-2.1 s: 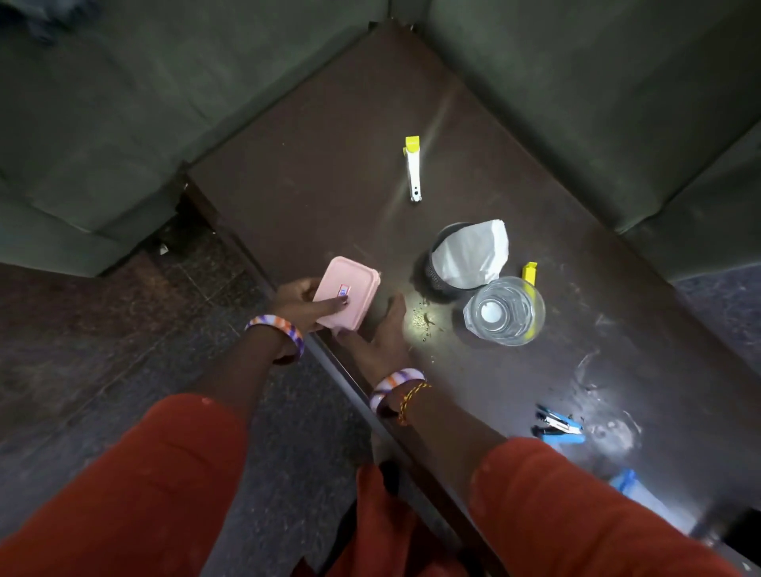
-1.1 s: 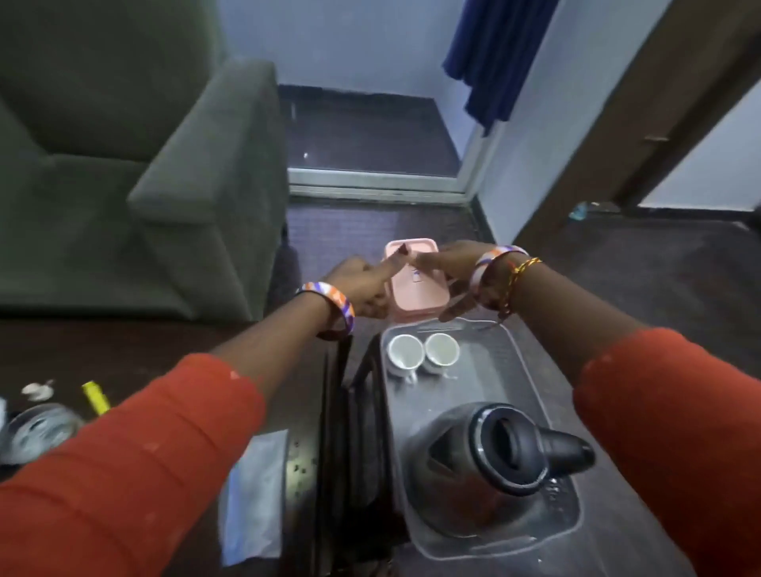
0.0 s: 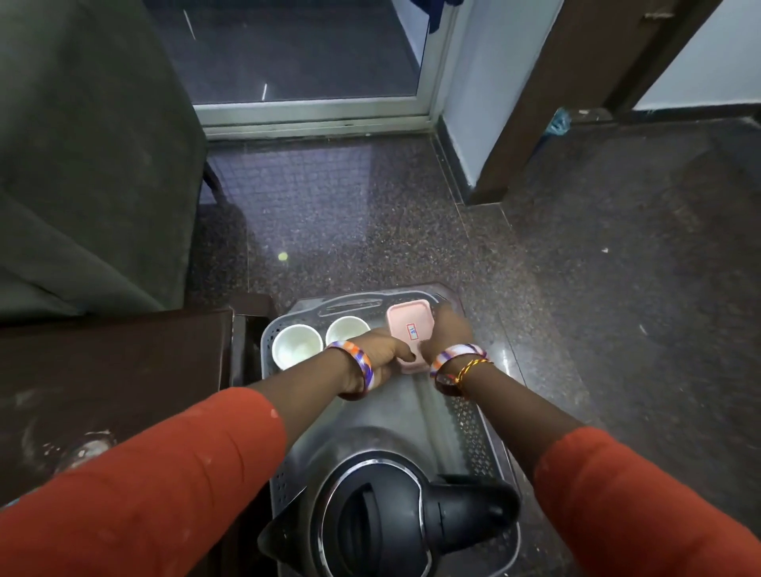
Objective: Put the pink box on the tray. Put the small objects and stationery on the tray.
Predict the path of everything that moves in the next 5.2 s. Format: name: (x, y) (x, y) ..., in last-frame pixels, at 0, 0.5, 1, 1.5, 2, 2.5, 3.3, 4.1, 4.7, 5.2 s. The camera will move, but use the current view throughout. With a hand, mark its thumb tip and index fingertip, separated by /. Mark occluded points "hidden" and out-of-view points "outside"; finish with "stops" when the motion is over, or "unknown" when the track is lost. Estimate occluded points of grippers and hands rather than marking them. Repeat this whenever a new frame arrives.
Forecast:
pink box: (411, 332) (397, 345) stops
small purple bottle: (5, 563) (5, 563) (5, 563) (5, 563) (5, 563) (101, 497) (273, 381) (280, 406) (288, 404) (288, 404)
small cream-colored object: outside outside outside outside outside outside (268, 400) (279, 416) (286, 427) (286, 427)
blue stapler: (33, 508) (33, 508) (33, 508) (33, 508) (33, 508) (33, 508) (33, 508) (33, 508) (33, 508) (10, 510)
left hand: (406, 363)/(430, 349) (364, 330)/(369, 332) outside outside outside outside (250, 375)/(263, 363) (249, 391)/(264, 381) outside outside
right hand: (425, 341)/(436, 317) (342, 290)/(346, 273) outside outside outside outside (258, 404)/(274, 386) (279, 419)/(292, 402) outside outside/(15, 499)

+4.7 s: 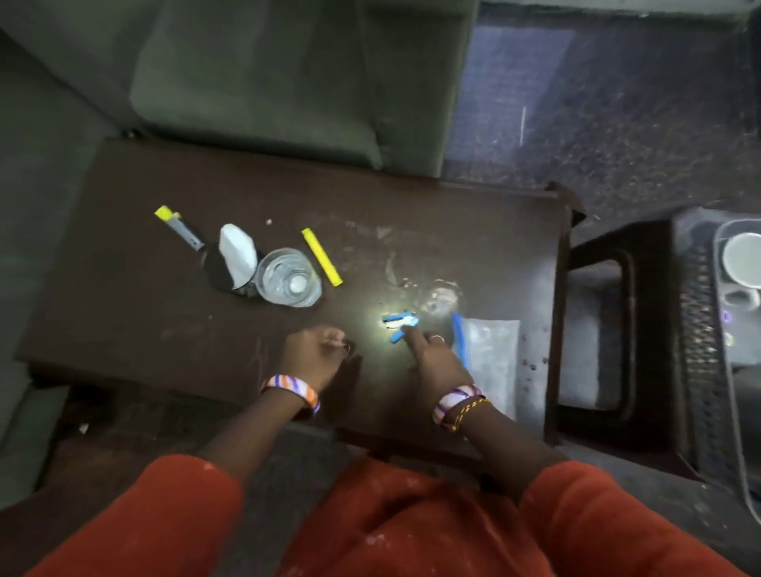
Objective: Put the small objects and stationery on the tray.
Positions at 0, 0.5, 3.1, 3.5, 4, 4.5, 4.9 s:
blue stapler: (400, 325) (394, 324) outside stops
long yellow clip: (321, 257) (321, 257) (321, 257) (321, 257) (321, 257) (369, 256) (449, 291)
clear zip bag with blue seal: (490, 360) (490, 360) (490, 360) (490, 360) (490, 360) (490, 360) (504, 344)
left hand: (346, 347)/(345, 346) (295, 198)/(304, 196) outside (370, 347)/(376, 351) (364, 263)/(361, 256) (401, 279)/(381, 276) (471, 306)/(462, 295)
right hand: (422, 362)/(404, 325) (391, 333)/(396, 316) outside (435, 309)/(422, 292) (415, 321)/(414, 294) (495, 365)/(543, 357) (523, 340)/(519, 339)

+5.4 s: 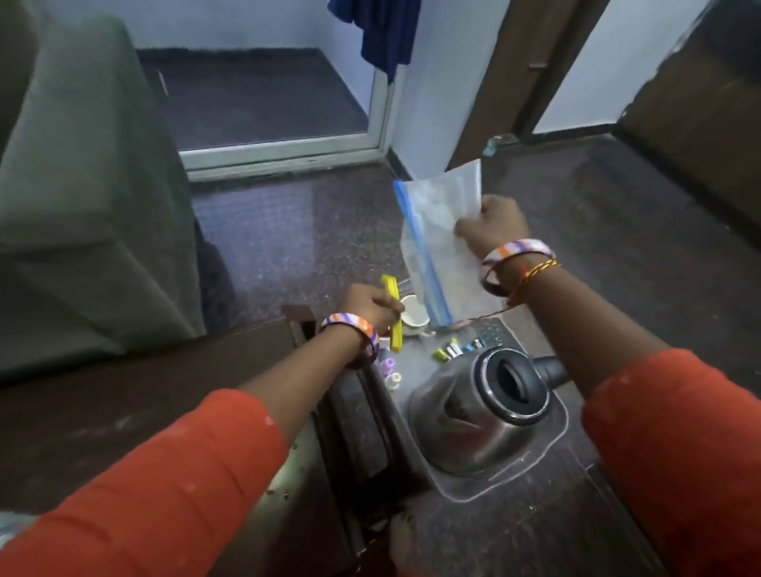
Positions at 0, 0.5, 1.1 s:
long yellow clip: (394, 313) (412, 378) (408, 381)
clear zip bag with blue seal: (446, 244) (534, 326) (521, 356)
left hand: (394, 317)/(405, 323) (448, 349)/(435, 355) (445, 358)/(429, 365)
right hand: (461, 219)/(458, 214) (541, 313)/(540, 312) (512, 356)/(524, 341)

